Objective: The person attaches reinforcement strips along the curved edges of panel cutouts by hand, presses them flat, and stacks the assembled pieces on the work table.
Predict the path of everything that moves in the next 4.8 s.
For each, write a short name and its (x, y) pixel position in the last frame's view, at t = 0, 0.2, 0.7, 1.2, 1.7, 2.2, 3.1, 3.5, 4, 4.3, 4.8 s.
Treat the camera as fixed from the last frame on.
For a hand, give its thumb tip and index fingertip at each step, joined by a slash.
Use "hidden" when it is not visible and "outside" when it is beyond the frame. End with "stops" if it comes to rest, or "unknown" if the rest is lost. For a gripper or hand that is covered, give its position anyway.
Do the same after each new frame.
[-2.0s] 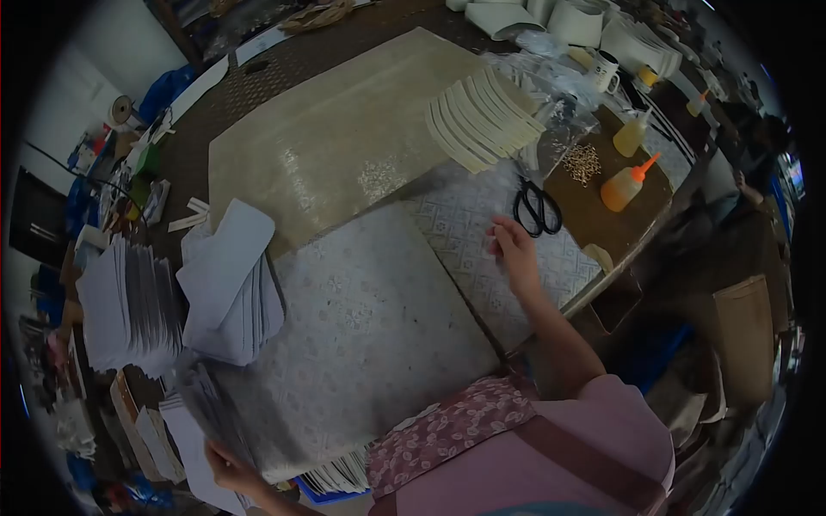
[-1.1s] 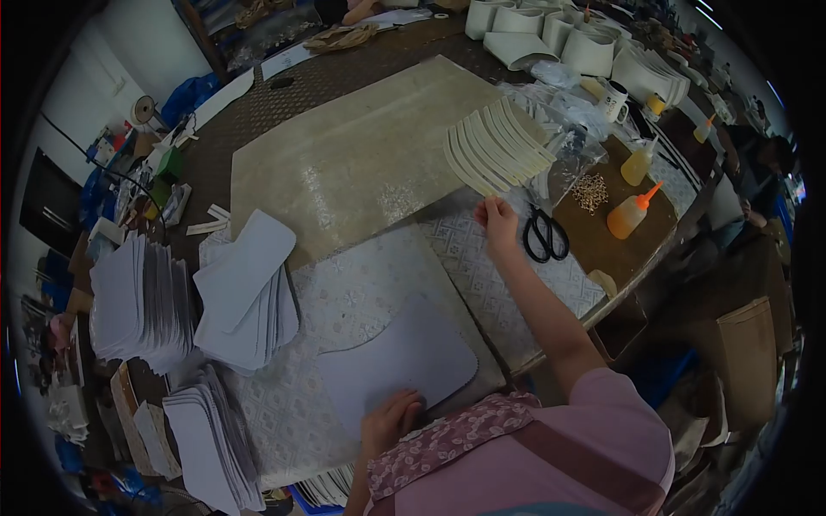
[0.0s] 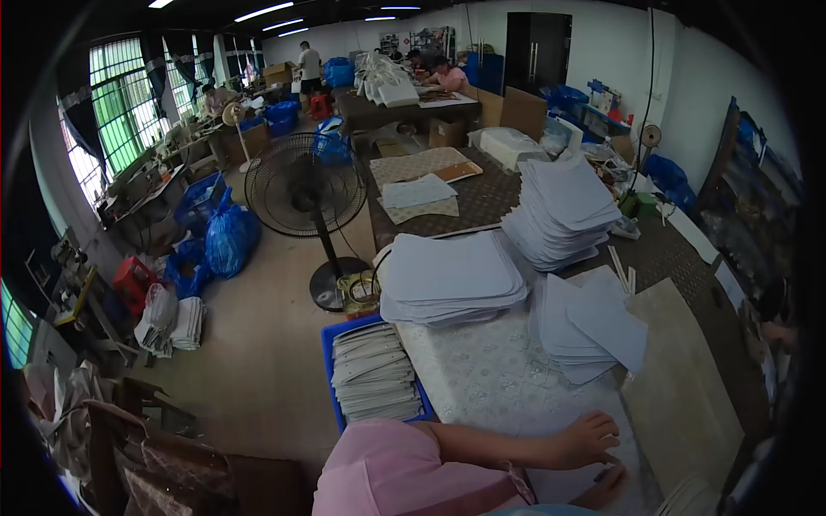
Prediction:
pale lavender panel cutout: (568, 471) (568, 471) (568, 471) (568, 471) (568, 471) (568, 471) (568, 471) (568, 471) (619, 477) (578, 474) (570, 462)
curved cream reinforcement strip: (612, 459) (608, 463) (611, 455) (622, 443) (646, 455) (665, 485) (658, 498) (644, 486) (648, 490) (606, 478) (596, 443)
left hand: (601, 464)/(617, 442) (604, 469)/(616, 451) (605, 465)/(619, 449) (618, 434)/(634, 400) (644, 435)/(659, 406) (649, 435)/(661, 421) (615, 495)/(628, 492) (598, 511)/(604, 507) (561, 470)/(585, 453) (544, 473)/(563, 465) (549, 446)/(566, 434)
right hand: (617, 459)/(616, 453) (607, 464)/(609, 457) (601, 465)/(608, 454) (591, 462)/(605, 448) (616, 470)/(616, 456) (648, 490)/(652, 472) (646, 499)/(652, 487) (642, 492)/(647, 478) (636, 493)/(645, 484) (588, 484)/(601, 475) (572, 469)/(581, 458)

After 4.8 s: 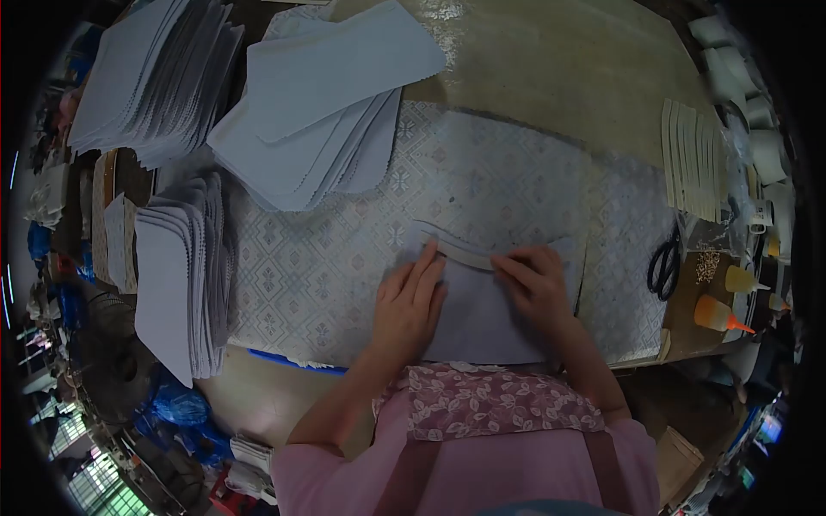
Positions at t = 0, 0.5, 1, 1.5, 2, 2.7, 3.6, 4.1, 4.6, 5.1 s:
pale lavender panel cutout: (484, 303) (478, 297) (485, 294) (500, 296) (494, 297) (489, 295) (487, 299) (492, 296) (509, 298) (487, 294)
curved cream reinforcement strip: (488, 262) (485, 261) (488, 262) (500, 263) (494, 265) (491, 263) (493, 263) (495, 262) (508, 264) (496, 262)
left hand: (440, 292)/(439, 263) (437, 291)/(437, 259) (441, 287)/(441, 256) (450, 288)/(454, 258) (445, 289)/(453, 259) (442, 287)/(446, 254) (442, 286)/(448, 253) (455, 289)/(460, 253) (490, 303)/(496, 269) (514, 306)/(531, 271)
right hand: (502, 277)/(497, 260) (500, 276)/(495, 257) (499, 276)/(496, 256) (530, 302)/(539, 267) unknown

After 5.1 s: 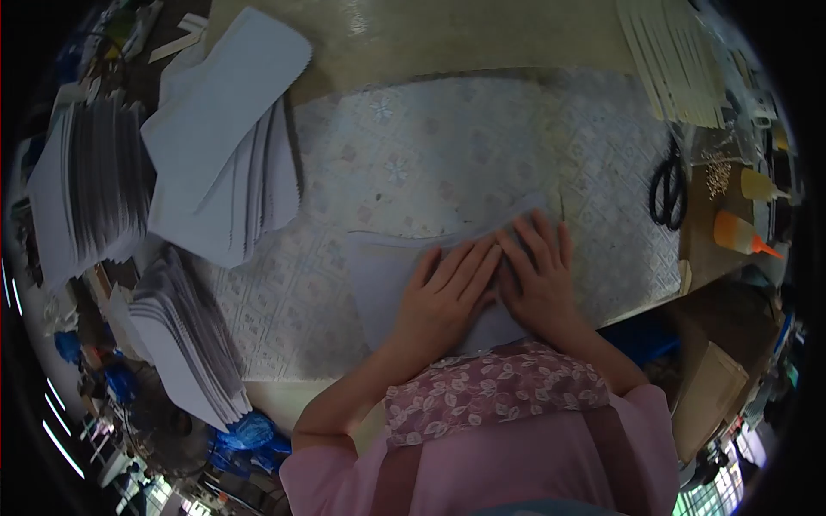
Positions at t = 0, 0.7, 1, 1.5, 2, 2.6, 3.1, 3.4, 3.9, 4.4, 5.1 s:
pale lavender panel cutout: (452, 286) (451, 294) (451, 291) (447, 292) (446, 302) (195, 119) (179, 134) (136, 221) (153, 237) stops
left hand: (485, 293)/(493, 251) (397, 286)/(390, 257) (392, 284)/(391, 256) (391, 282)/(391, 255) (366, 320)/(356, 305) (174, 154)/(164, 165) (156, 146)/(142, 160) (139, 253)/(129, 257) (198, 376)/(179, 372) (187, 384)/(179, 380) (188, 384)/(179, 382)
right hand: (507, 267)/(501, 232) (506, 268)/(500, 233) (505, 269)/(501, 234) (505, 269)/(501, 235) (522, 271)/(538, 227) (562, 225)/(574, 183) (548, 217)/(558, 175) (540, 215)/(547, 172) (520, 210)/(521, 168) (522, 215)/(522, 174) (517, 218)/(515, 179)

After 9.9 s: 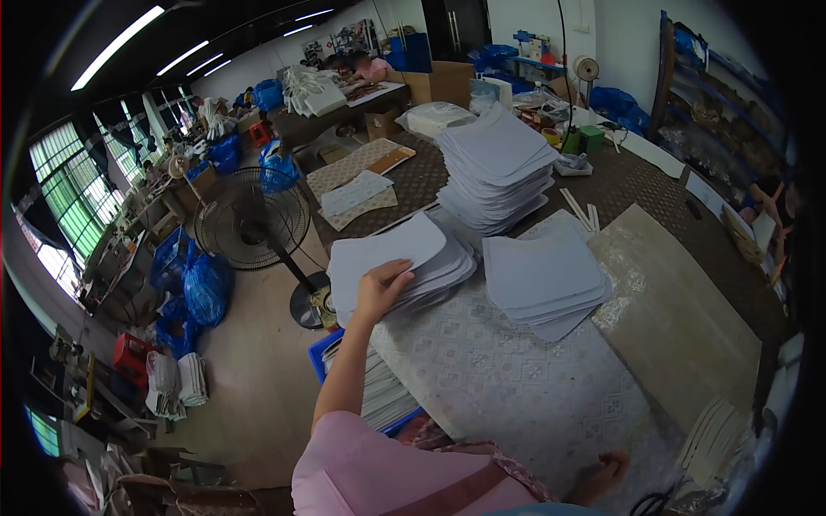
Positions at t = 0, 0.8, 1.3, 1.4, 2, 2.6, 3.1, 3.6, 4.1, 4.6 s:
pale lavender panel cutout: (383, 258) (551, 453) (550, 457) (551, 460) (556, 457) (564, 454) (557, 453) (557, 453) (557, 453) (552, 456)
curved cream reinforcement strip: hidden hidden (702, 438) (702, 438) (707, 438) (710, 438) (658, 481) (635, 469) (599, 469) (602, 468)
left hand: (412, 278)/(411, 267) (555, 425)/(566, 412) (610, 433)/(616, 425) (643, 452)/(651, 443) (673, 467)/(680, 472) (681, 461)/(690, 462) (648, 471)/(668, 459) (647, 455)/(652, 444) (627, 405)/(639, 393) (539, 445)/(561, 424)
right hand: (594, 448)/(601, 437) (562, 462)/(574, 450) (557, 460)/(571, 445) (554, 459)/(568, 444) (556, 458)/(561, 450) (555, 457)/(561, 449) (633, 490)/(658, 488) (605, 489)/(630, 484) (600, 456)/(612, 446) (600, 466)/(611, 458)

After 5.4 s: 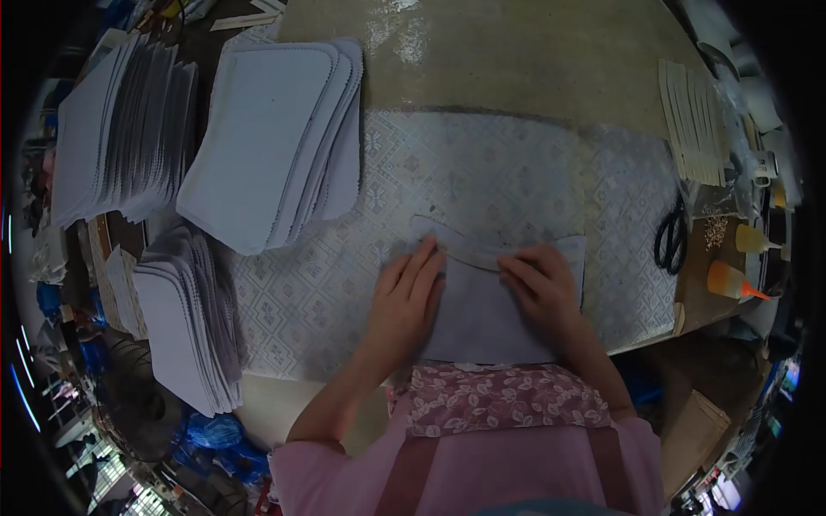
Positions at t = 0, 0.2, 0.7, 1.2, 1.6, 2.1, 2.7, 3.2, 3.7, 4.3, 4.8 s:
curved cream reinforcement strip: (496, 264) (494, 258) (508, 252) (535, 254) (540, 258) (538, 257) (508, 253) (502, 255) (508, 253) (520, 258) (532, 257)
left hand: (437, 285)/(440, 256) (436, 283)/(441, 254) (435, 281)/(442, 253) (432, 281)/(451, 253) (434, 281)/(453, 251) (434, 281)/(451, 251) (434, 283)/(449, 254) (435, 283)/(449, 252) (434, 281)/(449, 252) (435, 279)/(450, 249) (478, 289)/(490, 255)
right hand: (507, 277)/(505, 261) (509, 279)/(507, 261) (510, 276)/(509, 259) (517, 280)/(517, 262) (541, 298)/(553, 262) stops

